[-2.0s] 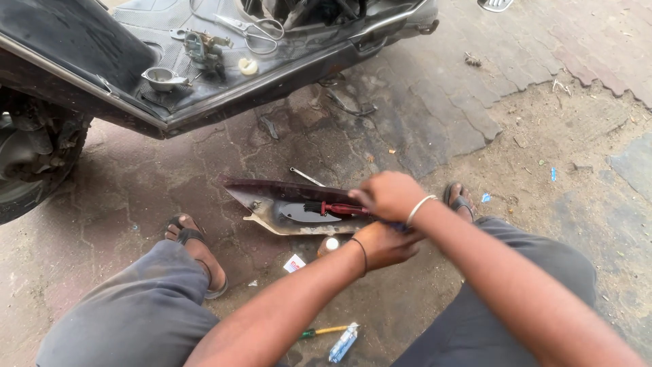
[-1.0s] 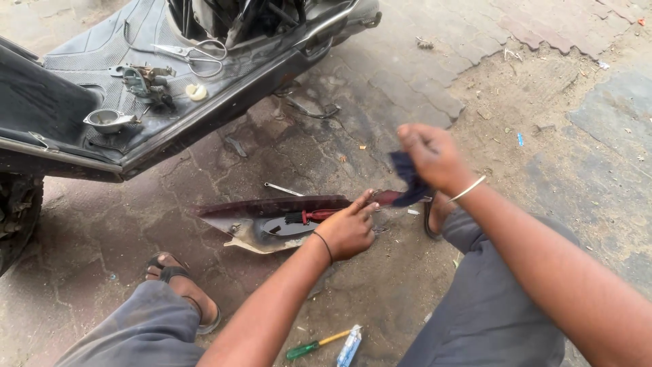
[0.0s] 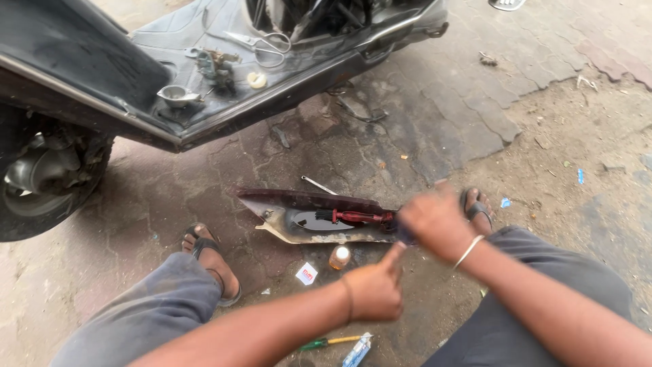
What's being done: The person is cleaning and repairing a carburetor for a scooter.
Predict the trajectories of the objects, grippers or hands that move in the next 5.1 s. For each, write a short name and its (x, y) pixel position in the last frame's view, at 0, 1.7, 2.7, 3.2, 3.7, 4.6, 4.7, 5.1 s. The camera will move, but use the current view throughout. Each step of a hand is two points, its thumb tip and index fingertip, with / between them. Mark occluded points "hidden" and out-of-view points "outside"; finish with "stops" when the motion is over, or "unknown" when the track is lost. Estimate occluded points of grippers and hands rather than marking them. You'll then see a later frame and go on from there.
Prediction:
dark blue cloth rag: (403, 230) (363, 240) (349, 235) hidden hidden hidden hidden hidden
plastic bottle of orange liquid with white cap: (339, 258) (339, 258) (339, 258) (339, 258) (339, 258) (350, 259) (350, 249) (308, 266)
left hand: (385, 310)/(374, 297) (364, 249)/(367, 224) (363, 247)/(359, 218) (259, 315)/(262, 294) unknown
right hand: (421, 225)/(415, 215) (389, 312)/(365, 308) (377, 301)/(369, 292) (375, 280)/(358, 264) (378, 268)/(350, 252) (389, 246)/(379, 238) (386, 239)/(372, 228) (379, 223)/(359, 203)

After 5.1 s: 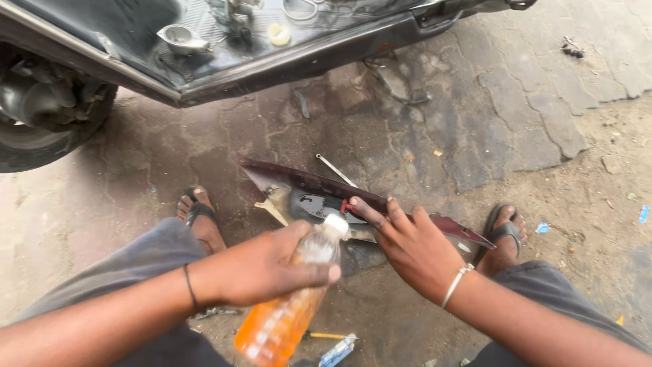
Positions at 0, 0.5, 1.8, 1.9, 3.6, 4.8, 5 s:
dark blue cloth rag: hidden hidden hidden hidden (311, 238) (370, 234) (372, 257)
plastic bottle of orange liquid with white cap: (290, 298) (309, 254) (340, 265) (341, 267) (337, 273) stops
left hand: (336, 278)/(317, 250) (344, 243)/(322, 230) (336, 281)/(349, 259) (336, 283)/(350, 261) (296, 270)/(310, 229) (370, 253)/(381, 211) (372, 287)/(388, 234)
right hand: (394, 246)/(378, 216) (377, 240)/(368, 217) (382, 234)/(367, 197) (382, 234)/(368, 197) (373, 269)/(352, 242) unknown

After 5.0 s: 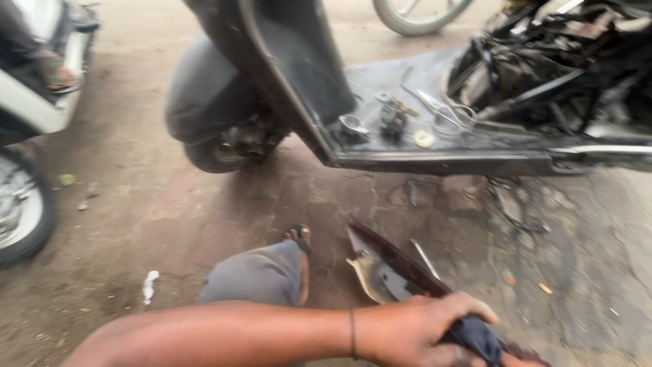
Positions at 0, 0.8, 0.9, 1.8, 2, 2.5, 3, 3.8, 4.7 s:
dark blue cloth rag: (474, 338) (460, 323) (457, 311) (436, 272) (406, 256) (406, 281) outside (449, 345) (446, 332)
left hand: (470, 366)/(494, 322) (473, 355)/(479, 303) (471, 334)/(471, 296) (451, 301)/(445, 279) (419, 255)/(420, 250) (408, 289)/(425, 269) outside/(473, 351) (460, 355)/(455, 279) (453, 347)/(458, 346)

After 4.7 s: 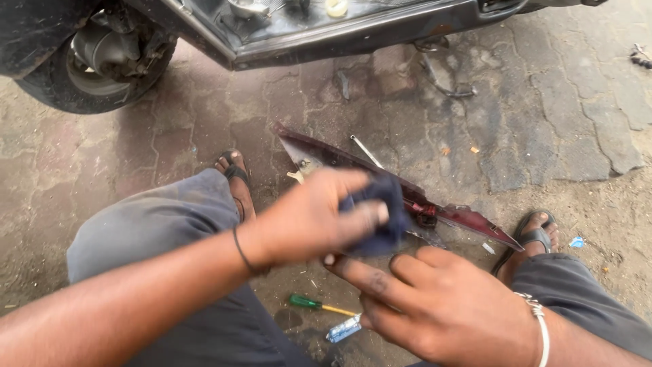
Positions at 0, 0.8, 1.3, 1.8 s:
dark blue cloth rag: (375, 214) (266, 206) hidden hidden
left hand: (382, 227)/(389, 225) (269, 219)/(268, 184) unknown
right hand: (395, 329)/(378, 307) (371, 273)/(359, 251) (377, 260)/(368, 235) (377, 254)/(361, 240)

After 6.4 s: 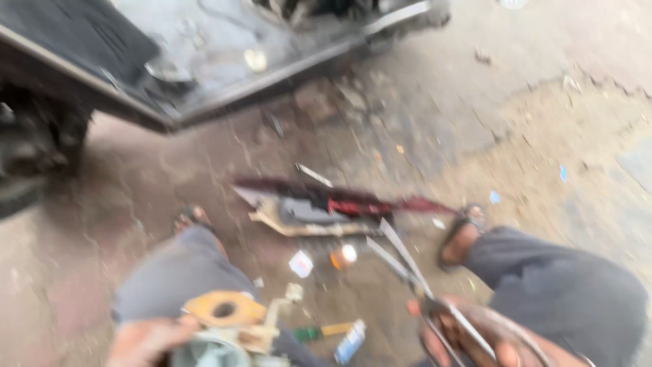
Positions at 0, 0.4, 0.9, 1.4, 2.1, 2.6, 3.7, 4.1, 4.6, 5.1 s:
metal carburetor body: hidden outside outside (323, 354) outside (404, 298) (409, 288) (408, 289) (410, 290) (416, 288)
large steel scissors: (433, 303) (436, 353) (404, 359) (378, 350) (461, 296) (566, 341) (506, 299) (508, 307) (508, 308) (508, 313)
right hand: (470, 296)/(421, 322) outside/(407, 344) (446, 359)/(386, 338) outside/(374, 353) (482, 295)/(450, 282) (566, 329)/(565, 327) (479, 311)/(493, 308) (484, 318)/(504, 314) (488, 325)/(507, 323) (489, 333)/(501, 328)

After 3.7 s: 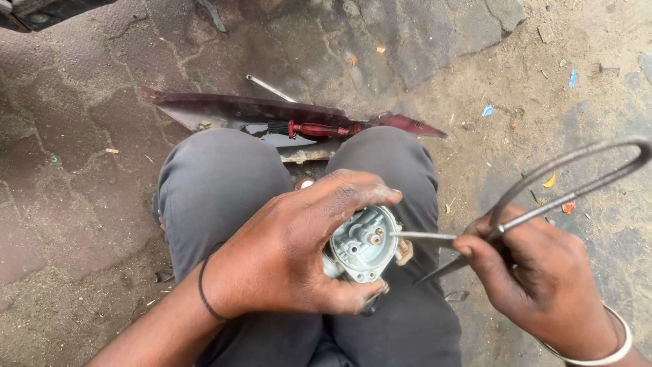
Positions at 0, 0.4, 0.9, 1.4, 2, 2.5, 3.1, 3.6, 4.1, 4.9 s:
metal carburetor body: (365, 243) (364, 245) (366, 245) (376, 242) (383, 240) (358, 204) (351, 222) (351, 216) (347, 211) (339, 220)
large steel scissors: (496, 232) (496, 241) (495, 241) (494, 246) (475, 265) (484, 252) (451, 255) (447, 205) (441, 202) (434, 194)
left hand: (370, 293)/(395, 194) (371, 297)/(393, 197) (372, 296)/(395, 196) (401, 327)/(391, 186) (412, 339)/(385, 184) (378, 249)/(320, 151) (382, 263)/(319, 192) (379, 258)/(320, 185) (383, 261)/(316, 185) (394, 256)/(310, 186)
right hand: (459, 246)/(476, 242) (464, 255)/(489, 249) (468, 262)/(491, 258) (467, 270)/(483, 262) (452, 285)/(468, 277) (463, 261)/(465, 255) (439, 266)/(446, 253) (440, 229)/(447, 211) (441, 226)/(435, 203) (437, 215)/(430, 194)

